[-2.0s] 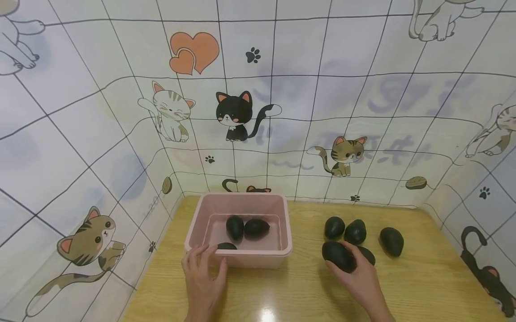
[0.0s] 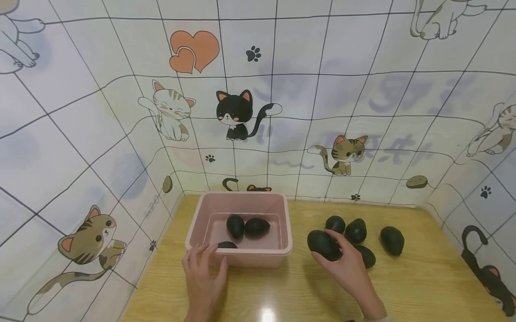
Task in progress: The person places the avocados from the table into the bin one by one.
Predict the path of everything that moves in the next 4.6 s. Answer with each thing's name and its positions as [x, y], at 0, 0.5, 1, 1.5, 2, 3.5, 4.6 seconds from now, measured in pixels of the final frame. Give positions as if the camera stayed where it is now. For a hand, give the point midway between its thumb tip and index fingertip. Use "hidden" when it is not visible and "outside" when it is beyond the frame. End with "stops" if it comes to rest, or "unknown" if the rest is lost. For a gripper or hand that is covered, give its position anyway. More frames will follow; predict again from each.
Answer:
dark green avocado: [324, 245] [317, 241] [311, 239] [299, 238] [290, 235] [245, 238] [245, 238]
right hand: [322, 241] [315, 238] [309, 236] [297, 236] [288, 233] [298, 233] [308, 239]

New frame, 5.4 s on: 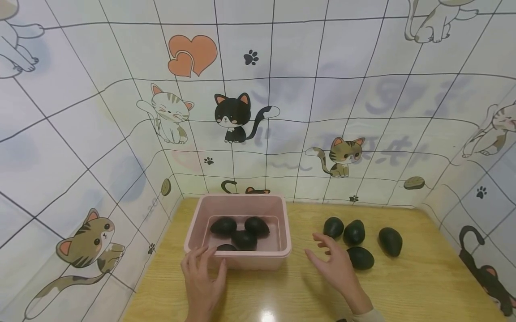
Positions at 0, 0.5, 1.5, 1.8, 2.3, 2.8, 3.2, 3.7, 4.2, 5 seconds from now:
right hand: [313, 243] [321, 244] [335, 250] [341, 251] [348, 249] [359, 251] [362, 252] [358, 256] stops

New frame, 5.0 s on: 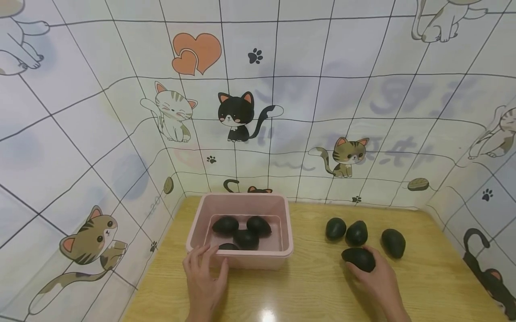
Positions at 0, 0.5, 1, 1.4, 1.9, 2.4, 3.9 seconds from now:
dark green avocado: [359, 259] [357, 256] [355, 254] [352, 250] [349, 249] [341, 245] [321, 243]
right hand: [359, 254] [358, 252] [355, 249] [352, 245] [348, 244] [340, 241] [320, 237]

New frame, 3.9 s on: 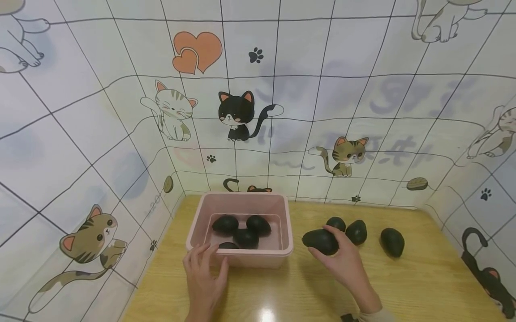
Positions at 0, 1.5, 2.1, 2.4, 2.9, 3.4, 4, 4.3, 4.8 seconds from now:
dark green avocado: [321, 241] [305, 236] [292, 234] [288, 235] [278, 238] [267, 246] stops
right hand: [320, 236] [303, 231] [290, 230] [287, 231] [280, 231] [285, 234] [290, 235] [293, 233] [297, 231]

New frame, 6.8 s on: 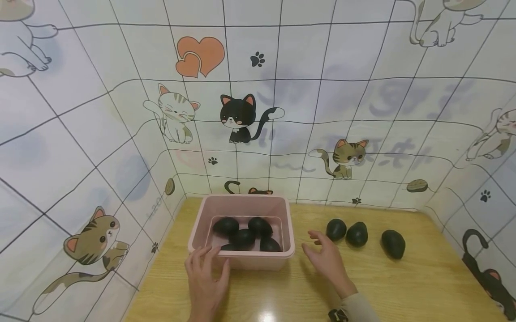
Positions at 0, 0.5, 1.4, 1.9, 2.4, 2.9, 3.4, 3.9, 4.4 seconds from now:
right hand: [309, 238] [316, 238] [326, 234] [332, 230] [335, 228] stops

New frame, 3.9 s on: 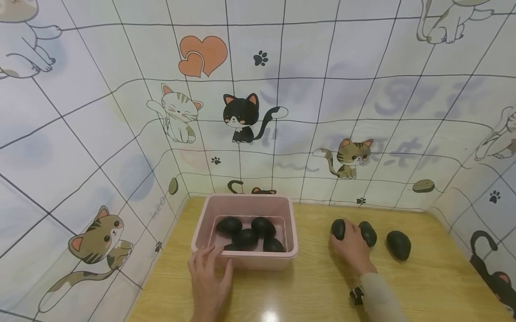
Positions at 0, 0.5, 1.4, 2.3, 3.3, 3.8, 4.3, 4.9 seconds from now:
dark green avocado: [340, 230] [340, 230] [337, 231] [332, 229] [327, 228] [325, 227] [323, 226] [318, 224]
right hand: [342, 227] [343, 228] [339, 230] [335, 229] [330, 226] [328, 225] [326, 225] [322, 224]

